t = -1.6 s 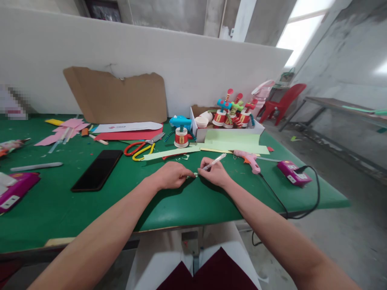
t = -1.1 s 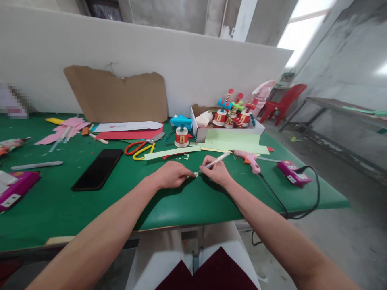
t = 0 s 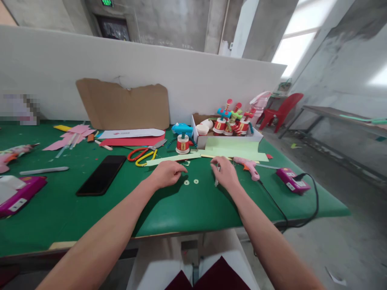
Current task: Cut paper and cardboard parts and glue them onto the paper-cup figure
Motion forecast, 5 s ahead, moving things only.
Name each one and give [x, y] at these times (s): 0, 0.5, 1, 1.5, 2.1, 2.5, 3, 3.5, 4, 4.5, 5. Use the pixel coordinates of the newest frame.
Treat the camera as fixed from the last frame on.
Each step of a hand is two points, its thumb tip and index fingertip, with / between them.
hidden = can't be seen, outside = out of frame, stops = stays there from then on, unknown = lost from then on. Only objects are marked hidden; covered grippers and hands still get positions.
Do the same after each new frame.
white pen: [217, 174] [215, 174] [228, 157] [214, 170] [214, 171] [214, 171] [216, 169] [216, 169] [213, 170] stops
left hand: [178, 172]/[186, 173] [184, 182]/[194, 184] [184, 181]/[194, 183] [184, 181]/[193, 183] [184, 181]/[194, 183] [184, 181]/[193, 183] [184, 181]/[193, 183] [179, 169]/[187, 170] [185, 182]/[195, 184] stops
right hand: [214, 165]/[210, 163] [224, 170]/[214, 166] [216, 158]/[218, 158] [200, 169]/[204, 170] [198, 171]/[203, 171] [199, 172]/[202, 171] [204, 169]/[209, 172] stops

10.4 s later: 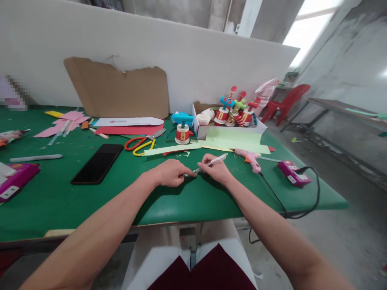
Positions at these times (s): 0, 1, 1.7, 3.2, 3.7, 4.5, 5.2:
small pale green paper disc: [196, 172] [196, 173] [192, 166] stops
left hand: [180, 176]/[195, 177] [180, 182]/[196, 176] [179, 171]/[193, 171] [169, 169]/[183, 173] stops
right hand: [197, 164]/[204, 167] [197, 163]/[203, 167] [200, 158]/[204, 160] [191, 165]/[196, 167] stops

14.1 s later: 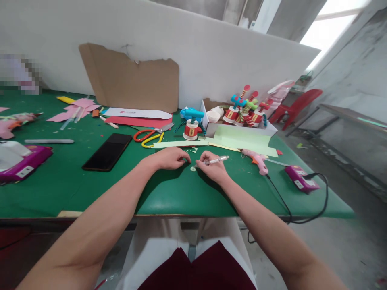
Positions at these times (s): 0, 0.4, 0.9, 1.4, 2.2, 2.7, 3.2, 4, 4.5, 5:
white pen: [213, 161] [214, 161] [215, 160] [215, 160] [215, 160] [215, 160] [214, 160] [215, 160] [216, 160] [226, 156]
right hand: [196, 161]/[202, 163] [196, 161]/[202, 164] [198, 160]/[203, 163] [199, 161]/[204, 164] [199, 160]/[204, 163] [199, 161]/[203, 163] [199, 161]/[204, 163] [199, 161]/[204, 164] [199, 162]/[204, 164] [217, 151]/[215, 150]

